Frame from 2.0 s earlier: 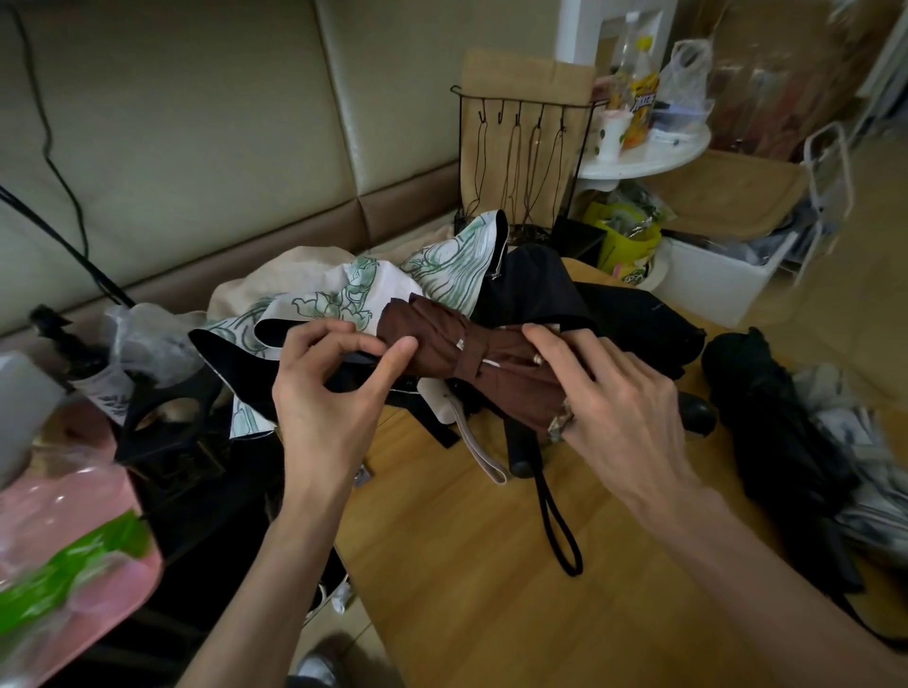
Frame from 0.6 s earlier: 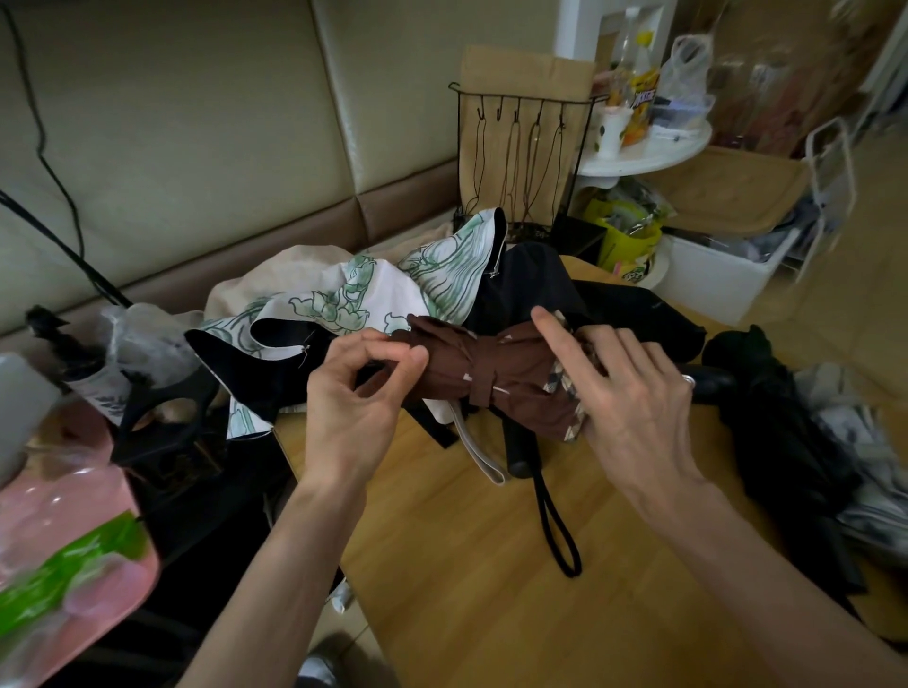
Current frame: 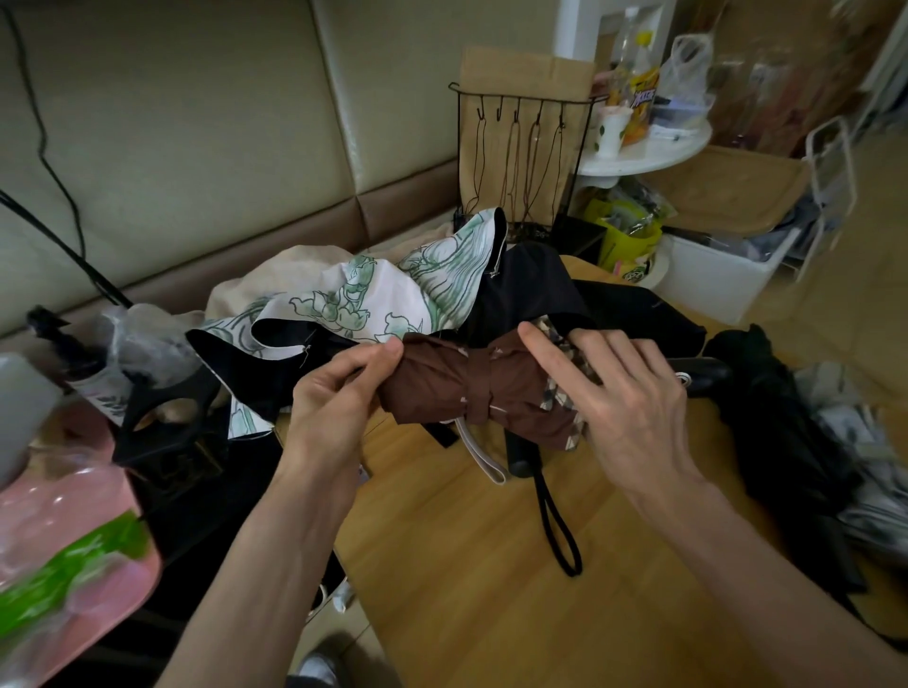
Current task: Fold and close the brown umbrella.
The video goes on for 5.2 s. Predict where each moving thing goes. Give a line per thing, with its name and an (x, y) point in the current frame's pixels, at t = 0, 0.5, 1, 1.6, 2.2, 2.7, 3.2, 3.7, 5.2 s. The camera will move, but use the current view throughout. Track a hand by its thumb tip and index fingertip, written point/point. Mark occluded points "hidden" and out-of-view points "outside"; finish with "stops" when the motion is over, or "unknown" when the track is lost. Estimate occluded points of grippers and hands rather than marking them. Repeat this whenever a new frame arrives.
brown umbrella with checked trim: (528, 383) (528, 392) (523, 394) (481, 397) (511, 382) (512, 378) (507, 398) (513, 379) (557, 389)
left hand: (395, 348)/(405, 353) (410, 348)/(416, 362) (407, 337)/(413, 328) (422, 377)/(400, 352) (432, 355)/(391, 335) (396, 348)/(398, 346) (418, 362)/(401, 358) (407, 332)/(405, 334) (409, 349)/(412, 334)
right hand: (592, 354)/(547, 318) (580, 356)/(537, 326) (582, 358)/(536, 323) (481, 465)/(477, 329) (517, 420)/(509, 327) (547, 406)/(523, 315) (548, 415)/(508, 333) (556, 406)/(525, 310) (541, 426)/(542, 327)

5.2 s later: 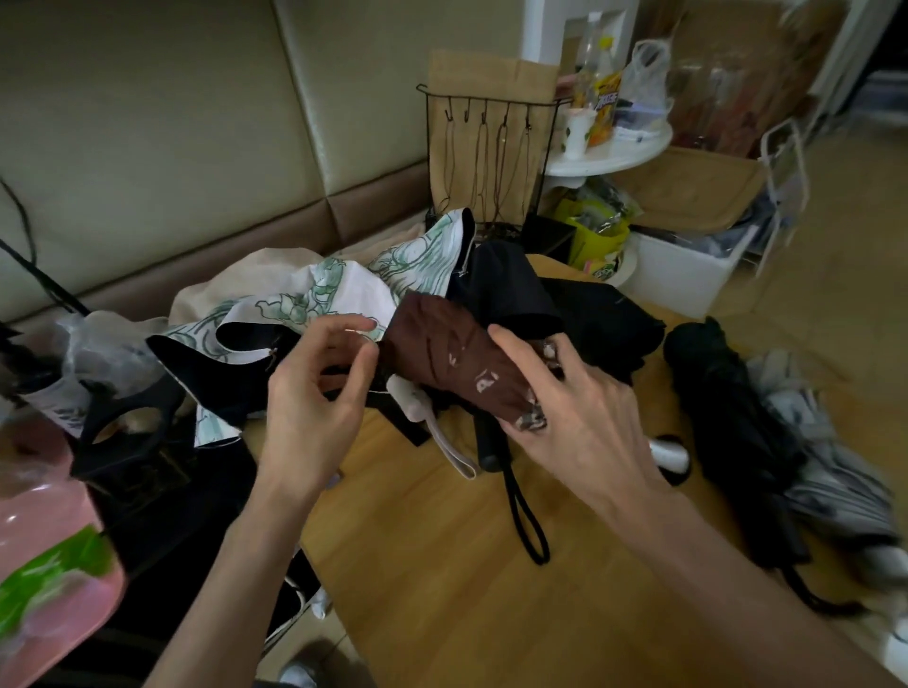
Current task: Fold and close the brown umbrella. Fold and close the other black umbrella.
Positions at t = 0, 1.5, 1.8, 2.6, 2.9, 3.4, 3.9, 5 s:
brown umbrella with checked trim: (504, 380) (662, 457) stops
black umbrella with wrist loop: (516, 298) (452, 279) (504, 157) (355, 329) (364, 329) (394, 352) (364, 329) (410, 301)
left hand: (372, 348)/(375, 334) (473, 426)/(464, 417) (331, 354)/(332, 324) (354, 344)/(315, 314) (318, 343)/(314, 322) (433, 400)/(392, 352) (343, 351)/(368, 342) (451, 371)/(371, 303)
right hand: (507, 420)/(504, 323) (436, 315)/(467, 304) (473, 220)/(529, 168) (404, 420)/(383, 340) (449, 323)/(485, 296) (388, 363)/(410, 308) (365, 336)/(394, 320) (386, 342)/(405, 306)

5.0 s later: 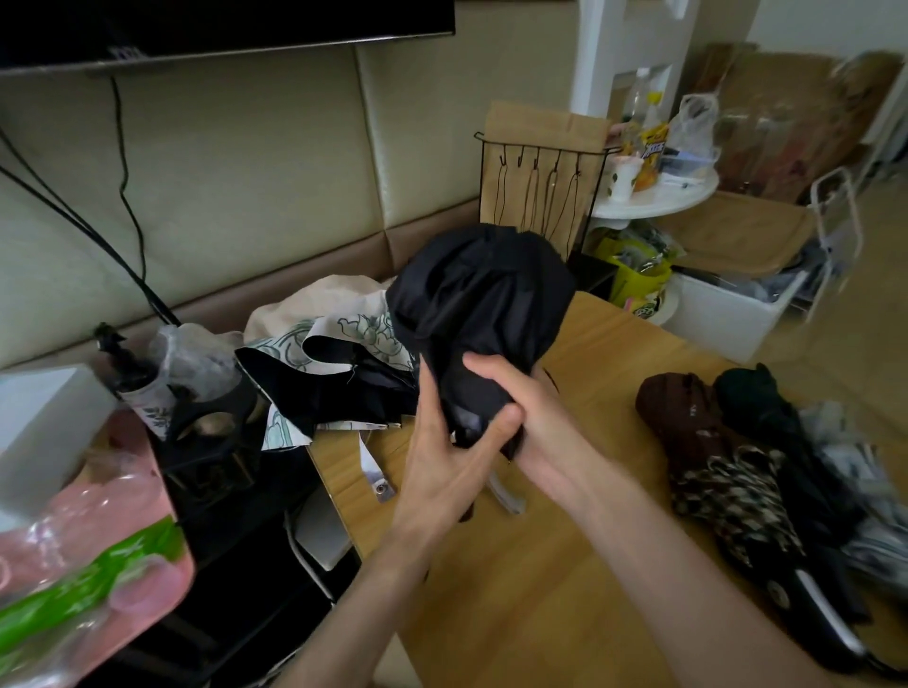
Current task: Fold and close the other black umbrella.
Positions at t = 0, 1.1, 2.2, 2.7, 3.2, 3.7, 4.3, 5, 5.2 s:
black umbrella with wrist loop: (475, 333) (448, 366) (462, 365) (501, 389) (545, 378) (460, 353) (454, 363) (445, 353) (433, 356)
left hand: (519, 400)/(444, 333) (386, 368)/(380, 358) (416, 384)/(373, 339) (486, 426)/(430, 359) (560, 450)/(472, 383) (461, 413)/(452, 469) (469, 419)/(440, 464) (449, 423)/(456, 452) (422, 413)/(457, 485)
right hand: (457, 369)/(470, 337) (580, 358)/(564, 352) (571, 353)/(553, 305) (522, 364)/(567, 306) (550, 335)/(599, 297) (510, 309)/(521, 253) (522, 342)/(514, 339) (424, 404)/(490, 272) (442, 375)/(465, 285)

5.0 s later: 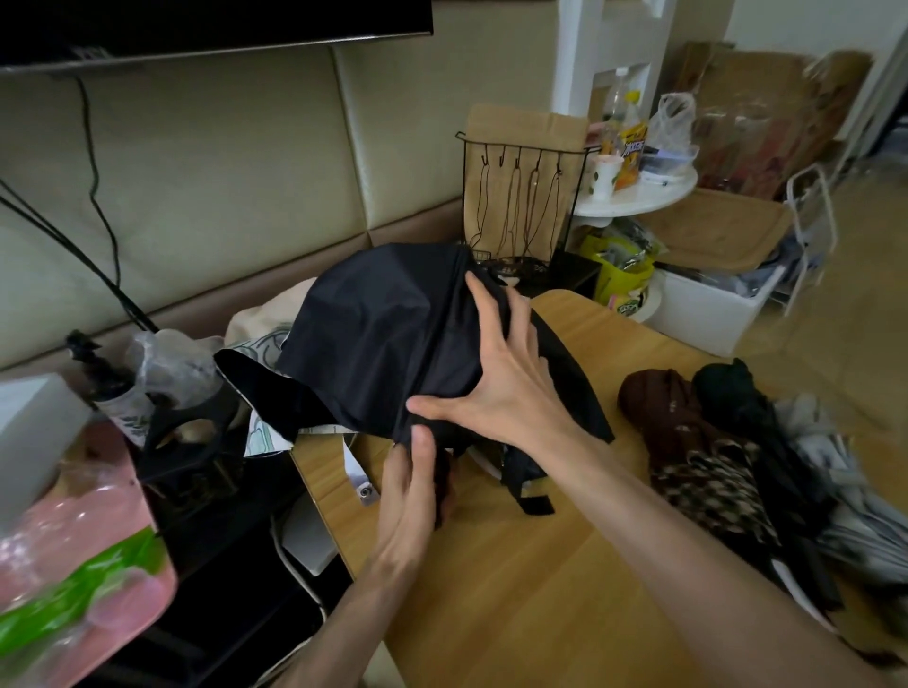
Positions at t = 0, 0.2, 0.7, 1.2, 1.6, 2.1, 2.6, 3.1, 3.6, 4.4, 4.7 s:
black umbrella with wrist loop: (426, 355) (413, 357) (420, 359) (411, 341) (408, 340) (423, 340) (425, 346) (421, 346) (426, 354) stops
left hand: (429, 426)/(440, 453) (403, 416)/(440, 486) (402, 417)/(433, 471) (387, 395)/(408, 447) (392, 385)/(404, 450) (377, 383)/(387, 419) (400, 392)/(395, 420) (420, 419)/(385, 426) (416, 432)/(375, 448) (413, 424)/(379, 452) (419, 423)/(386, 449)
right hand: (405, 407)/(469, 272) (423, 377)/(444, 286) (503, 374)/(521, 368) (499, 342)/(484, 285) (485, 356)/(479, 313) (585, 302)/(557, 307) (569, 324)/(558, 295) (563, 340)/(557, 323) (570, 301)/(555, 326) (548, 312)/(543, 320) (561, 295)/(567, 304)

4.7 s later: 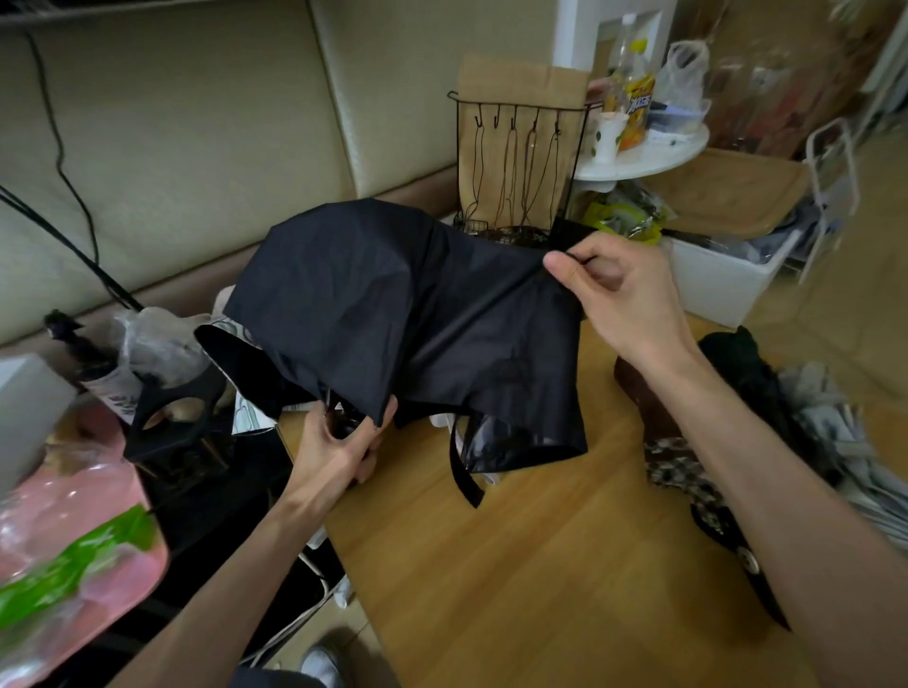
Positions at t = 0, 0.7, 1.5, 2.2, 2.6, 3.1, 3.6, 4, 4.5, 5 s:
black umbrella with wrist loop: (404, 326) (395, 313) (403, 306) (389, 302) (383, 302) (396, 309) (406, 306) (409, 338) (430, 330) (428, 328)
left hand: (400, 398)/(367, 426) (366, 389)/(372, 416) (388, 371)/(379, 386) (368, 364)/(366, 400) (354, 357)/(357, 387) (375, 369)/(364, 397) (429, 428)/(398, 380) (437, 403)/(429, 404) (472, 440)/(419, 389) (455, 415)/(402, 384)
right hand: (548, 260)/(554, 270) (530, 278)/(517, 260) (564, 269)/(548, 268) (531, 303)/(549, 264) (556, 293)/(547, 278) (562, 268)/(554, 265) (488, 234)/(473, 227) (353, 254)/(341, 230) (385, 217)/(410, 213) (345, 208)/(373, 197)

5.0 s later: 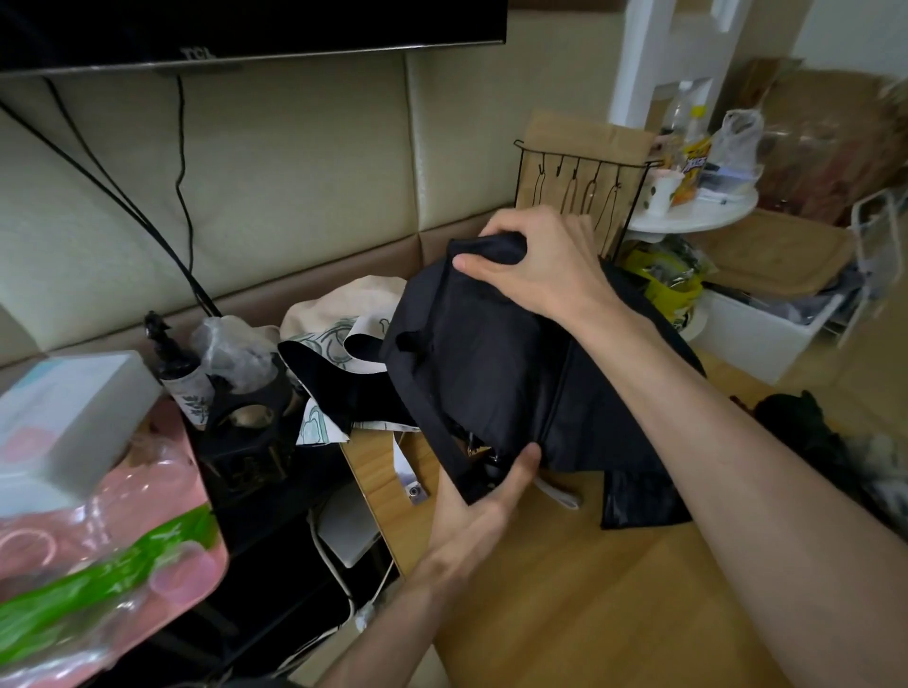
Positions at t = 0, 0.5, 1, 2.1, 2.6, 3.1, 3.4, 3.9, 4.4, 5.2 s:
black umbrella with wrist loop: (518, 366) (526, 349) (480, 341) (460, 329) (494, 332) (514, 334) (517, 319) (513, 344) (486, 351) (499, 347)
left hand: (545, 452)/(482, 415) (532, 441)/(500, 425) (508, 422)/(480, 434) (458, 394)/(428, 418) (467, 396)/(450, 406) (542, 423)/(524, 459) (581, 477)/(527, 441) (556, 425)/(503, 396) (475, 395)/(463, 411) (467, 376)/(463, 368)
right hand: (453, 249)/(474, 241) (425, 434)/(414, 374) (496, 280)/(513, 212) (584, 364)/(576, 359) (609, 300)/(642, 289) (512, 344)/(518, 326) (513, 332)/(542, 301) (486, 369)/(512, 336) (576, 332)/(571, 312) (604, 352)/(633, 334)

